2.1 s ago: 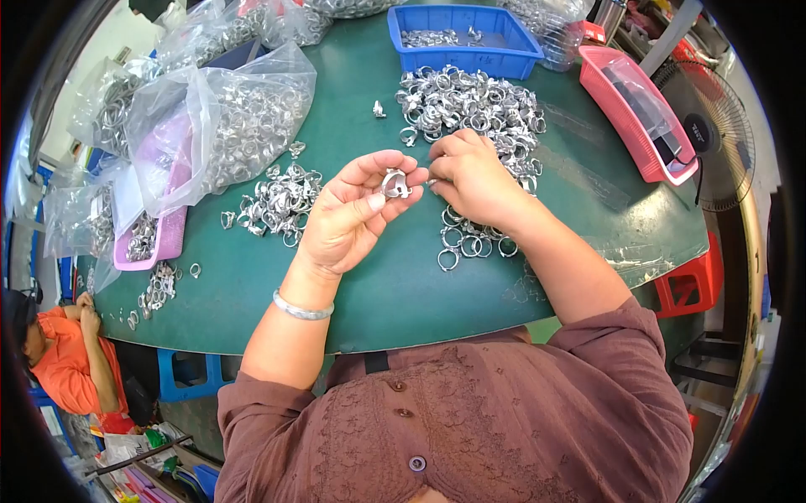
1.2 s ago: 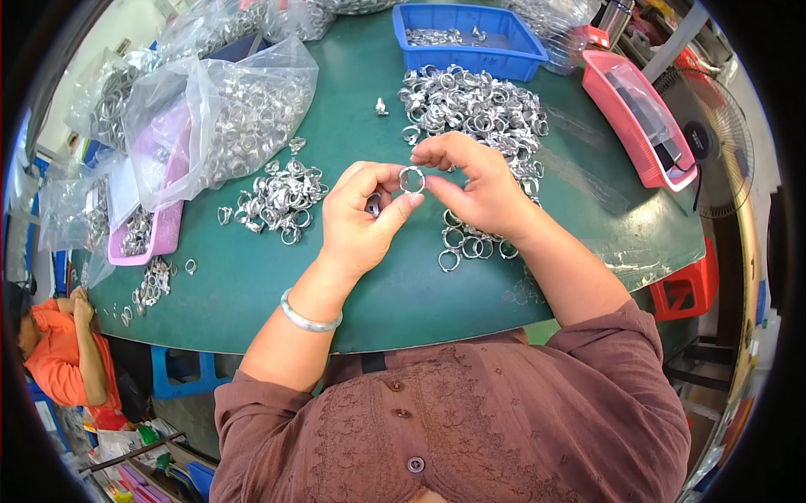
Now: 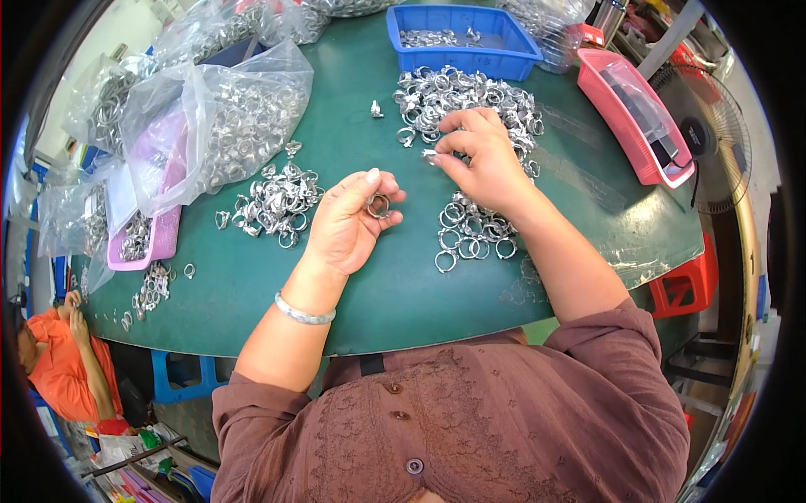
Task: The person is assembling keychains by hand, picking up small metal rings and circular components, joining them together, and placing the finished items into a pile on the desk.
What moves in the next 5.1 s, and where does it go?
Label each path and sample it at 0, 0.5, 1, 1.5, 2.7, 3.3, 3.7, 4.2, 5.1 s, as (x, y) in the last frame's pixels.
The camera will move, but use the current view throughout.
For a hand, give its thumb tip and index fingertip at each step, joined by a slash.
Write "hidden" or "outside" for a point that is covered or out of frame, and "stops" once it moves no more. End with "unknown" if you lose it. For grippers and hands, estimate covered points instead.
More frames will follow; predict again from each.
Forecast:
silver metal ring: (429, 156) (397, 177) (406, 174) (405, 183) (399, 178) stops
left hand: (369, 173)/(386, 175) (403, 192)/(402, 163) (413, 204)/(395, 154) (409, 203)/(402, 165) (400, 192)/(400, 170) (401, 192)/(406, 160) (402, 192)/(403, 155) (399, 193)/(403, 162) (403, 194)/(395, 164)
right hand: (439, 161)/(444, 153) (423, 188)/(420, 178) (420, 170)/(413, 171) (419, 170)/(413, 181) (418, 182)/(410, 166) (416, 184)/(407, 162) (416, 187)/(408, 168) (417, 182)/(406, 169) (415, 182)/(403, 173)

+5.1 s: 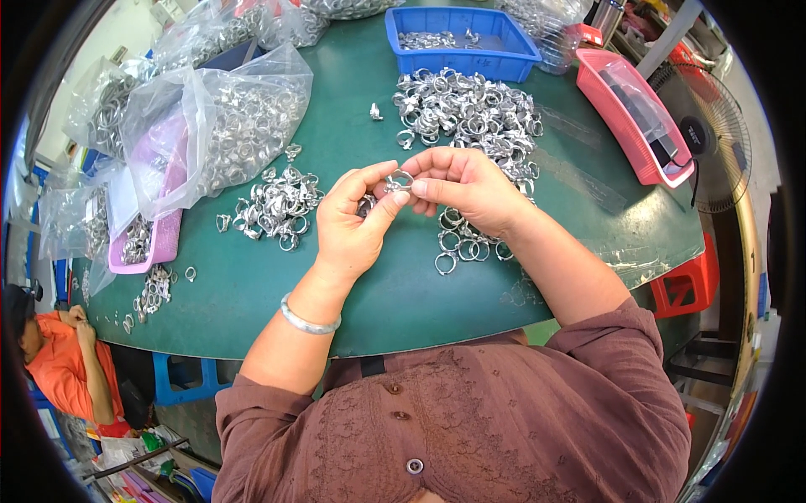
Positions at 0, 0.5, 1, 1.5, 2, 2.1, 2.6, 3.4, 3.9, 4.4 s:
small bunch of silver rings: (365, 205) (367, 205) (365, 205) (372, 212) (379, 218) stops
silver metal ring: (405, 140) (405, 140) (405, 140) (405, 140) (405, 140) (405, 140) (405, 140) (403, 123) (425, 170) (422, 170)
left hand: (403, 197)/(396, 166) (397, 194)/(396, 163) (392, 190)/(395, 164) (385, 185)/(400, 167) (378, 181)/(401, 173) stops
right hand: (415, 185)/(404, 176) (415, 182)/(406, 178) (415, 185)/(406, 179) (409, 191)/(408, 192) (407, 193)/(411, 197) (411, 190)/(414, 195) (437, 153)/(436, 149) (411, 136)/(411, 131) (423, 180)/(418, 161) (425, 184)/(423, 162)

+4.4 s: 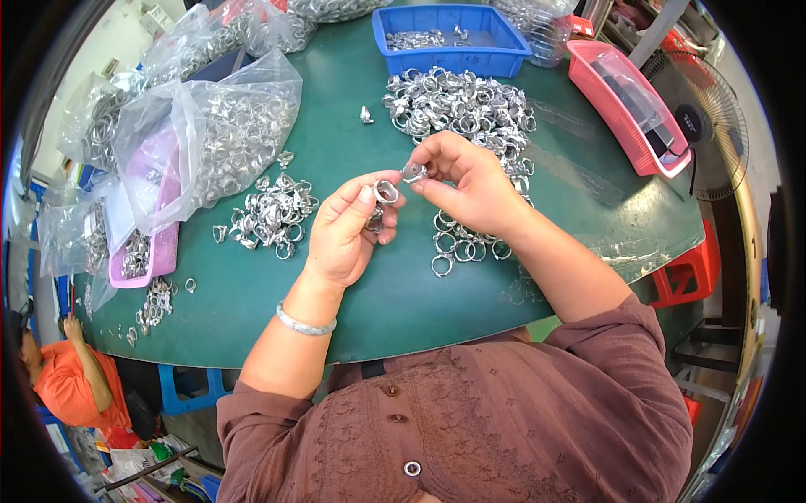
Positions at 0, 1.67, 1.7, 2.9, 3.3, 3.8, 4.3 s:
silver metal ring: (385, 192) (393, 191) (392, 190) (390, 185) (391, 179) (384, 172) (410, 70)
left hand: (367, 186)/(394, 175) (373, 189)/(394, 172) (373, 189)/(393, 171) (375, 189)/(389, 167) (379, 192)/(384, 166) (377, 188)/(376, 165) (360, 177)/(376, 167)
right hand: (418, 187)/(415, 165) (435, 160)/(410, 139) (436, 160)/(410, 140) (440, 159)/(409, 144) (439, 161)/(410, 140) (403, 175)/(399, 170) (415, 71)/(395, 45)

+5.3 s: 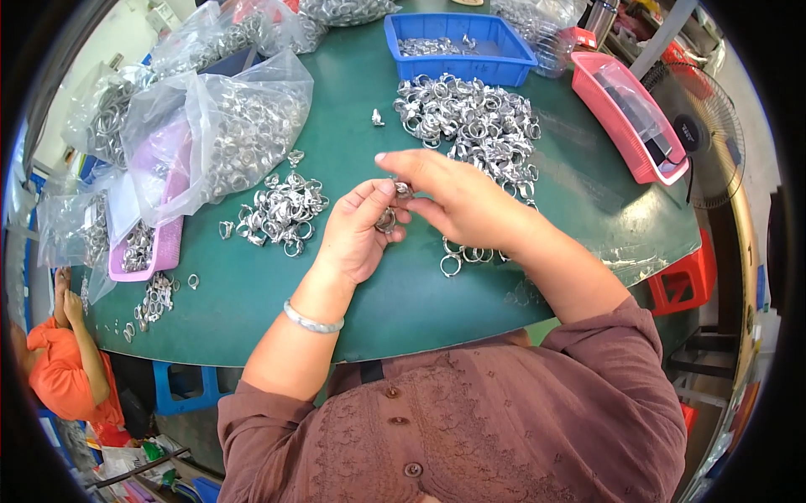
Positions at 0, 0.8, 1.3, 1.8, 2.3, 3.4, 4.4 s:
small bunch of silver rings: (385, 220) (390, 223) (400, 236) (400, 231) stops
silver metal ring: hidden (447, 216) (427, 202) (430, 198) (421, 196) stops
left hand: (386, 182)/(401, 185) (393, 197)/(404, 187) (414, 204)/(424, 210) (408, 202)/(424, 202) (404, 195)/(417, 197) stops
right hand: (416, 200)/(383, 163) (458, 225)/(448, 204) (438, 216)/(429, 189) (439, 209)/(432, 185) (437, 203)/(424, 181) (435, 203)/(430, 191) (435, 204)/(418, 184)

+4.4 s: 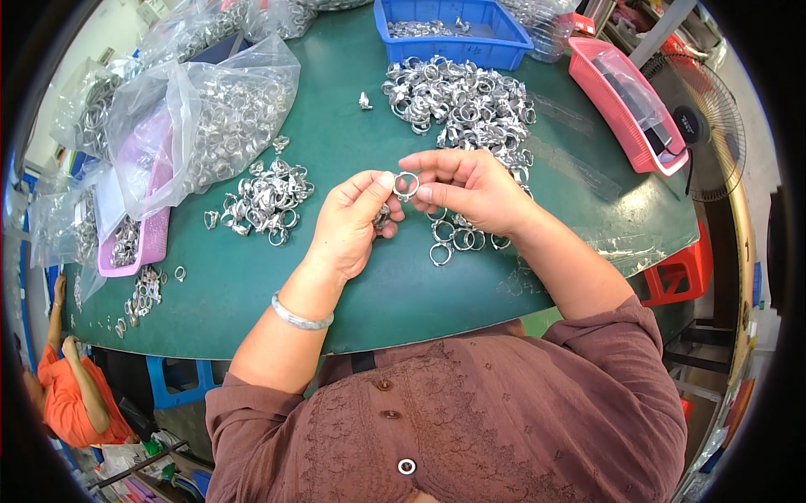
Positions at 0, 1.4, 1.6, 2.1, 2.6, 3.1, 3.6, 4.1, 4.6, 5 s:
right hand: (422, 190)/(405, 168) (419, 188)/(410, 172) (420, 186)/(409, 170) (419, 185)/(405, 164) (423, 184)/(408, 162) (429, 173)/(412, 163) (426, 177)/(411, 171) (424, 180)/(411, 177) stops

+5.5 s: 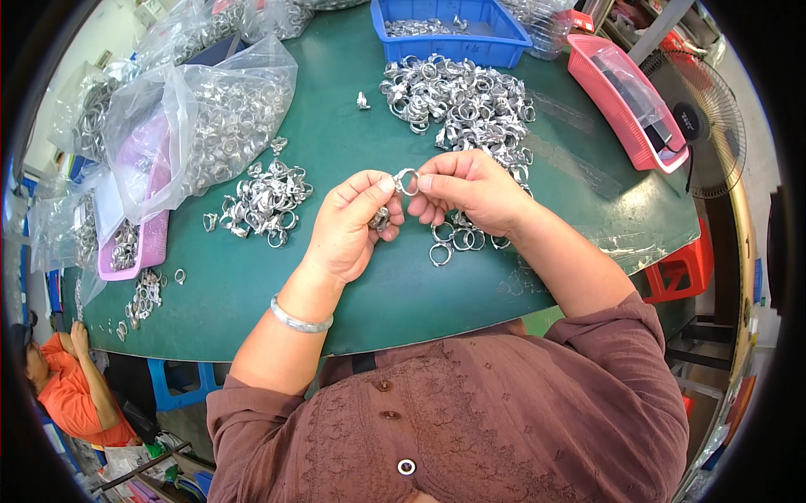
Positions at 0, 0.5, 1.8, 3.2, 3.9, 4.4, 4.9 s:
small bunch of silver rings: (379, 219) (381, 220) (377, 207) (383, 199) (374, 200) (366, 212) (372, 209)
silver metal ring: (407, 182) (410, 184) (410, 176) (416, 173) (415, 156) hidden hidden
left hand: (384, 178)/(392, 190) (386, 180)/(395, 194) (370, 171)/(395, 174) (379, 186)/(394, 164) (364, 184)/(385, 165) (369, 177)/(380, 176) (374, 175)/(389, 170)
right hand: (420, 180)/(411, 190) (423, 181)/(415, 196) (417, 197)/(406, 168) (423, 187)/(414, 163) (424, 169)/(411, 146) (434, 65)/(425, 55) (439, 146)/(434, 140)

